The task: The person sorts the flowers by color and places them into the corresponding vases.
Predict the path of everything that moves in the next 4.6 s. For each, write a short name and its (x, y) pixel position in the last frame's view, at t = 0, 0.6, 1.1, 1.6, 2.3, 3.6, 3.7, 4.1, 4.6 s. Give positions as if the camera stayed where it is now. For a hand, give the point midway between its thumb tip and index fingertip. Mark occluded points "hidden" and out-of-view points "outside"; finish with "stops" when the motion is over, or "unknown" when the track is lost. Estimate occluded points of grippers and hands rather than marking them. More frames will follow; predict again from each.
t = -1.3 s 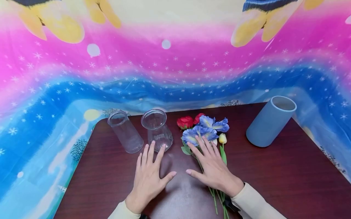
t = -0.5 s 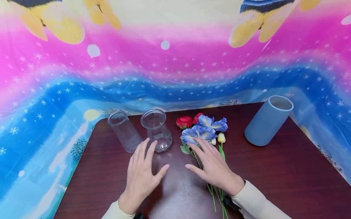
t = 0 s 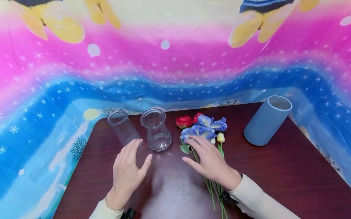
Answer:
clear cylindrical glass vase: (124, 130) (124, 130) (124, 130) (126, 131) (126, 131) (131, 145) (132, 149) (138, 155) (141, 158)
left hand: (147, 147) (114, 132) (103, 117) (110, 115) (110, 121) (113, 137) (115, 140) (121, 148) (125, 151)
right hand: (185, 150) (182, 147) (180, 147) (184, 147) (205, 156) stops

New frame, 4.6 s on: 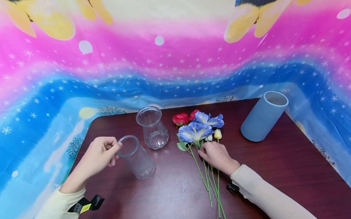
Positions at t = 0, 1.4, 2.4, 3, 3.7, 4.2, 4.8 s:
blue iris flower: (195, 133) (205, 120) (208, 98) (214, 72) (205, 41) (201, 31) (158, 58)
right hand: (204, 154) (208, 142) (213, 123) (209, 106) (193, 89) (174, 81) (143, 99)

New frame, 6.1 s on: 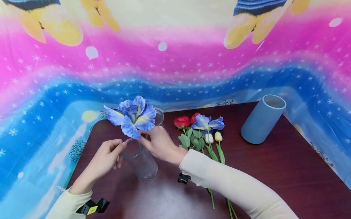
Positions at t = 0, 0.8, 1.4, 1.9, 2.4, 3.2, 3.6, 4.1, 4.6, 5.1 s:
blue iris flower: (132, 117) (134, 119) (124, 131) (120, 133) stops
right hand: (139, 138) (141, 142) (140, 140) (140, 140) (151, 138) (179, 132) (196, 131) (209, 134) (214, 143) (213, 146)

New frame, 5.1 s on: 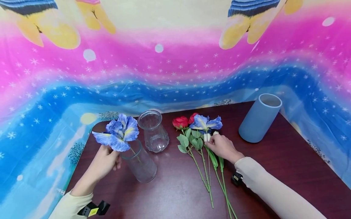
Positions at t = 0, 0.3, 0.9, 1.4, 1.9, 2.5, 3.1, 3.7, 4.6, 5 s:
blue iris flower: (206, 123) (206, 124) (205, 121) (206, 117) (206, 109) (204, 98) (194, 88) (173, 83) (161, 69) (160, 68)
right hand: (211, 146) (211, 146) (211, 145) (212, 141) (211, 135) (207, 130) (198, 125) (180, 123) (157, 112) (152, 107)

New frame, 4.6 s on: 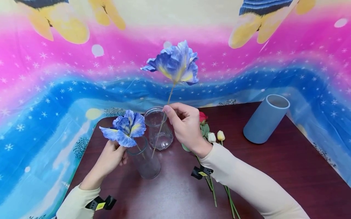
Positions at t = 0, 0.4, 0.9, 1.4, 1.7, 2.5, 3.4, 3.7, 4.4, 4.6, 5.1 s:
blue iris flower: (175, 66) (174, 64) (170, 68) (158, 90) (150, 103) (149, 114) (149, 114) (149, 124) (148, 130) (147, 133) (147, 136)
right hand: (165, 110) (160, 104) (156, 107) (150, 124) (146, 134) (146, 142) (144, 141) (143, 134) (145, 138) (147, 140) (161, 148)

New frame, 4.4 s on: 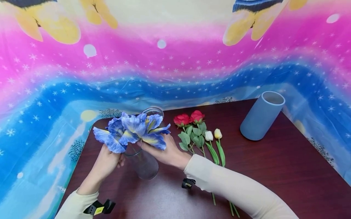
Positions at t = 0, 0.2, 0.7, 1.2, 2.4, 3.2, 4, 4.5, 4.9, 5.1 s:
clear cylindrical glass vase: (141, 159) (141, 159) (141, 159) (141, 160) (141, 160) (139, 156) (123, 140) (116, 137) stops
blue iris flower: (115, 135) (115, 135) (115, 135) (115, 135) (115, 135) (113, 137) (93, 120) (88, 114) stops
blue iris flower: (144, 130) (143, 133) (143, 137) (143, 137) (143, 137) (137, 135) (117, 117) (111, 113) stops
left hand: (124, 147) (124, 148) (124, 149) (124, 150) (127, 146) (123, 147) (106, 130) (102, 122) stops
right hand: (141, 139) (143, 141) (157, 148) (171, 149) (195, 145) (203, 141) (213, 139) (216, 138) stops

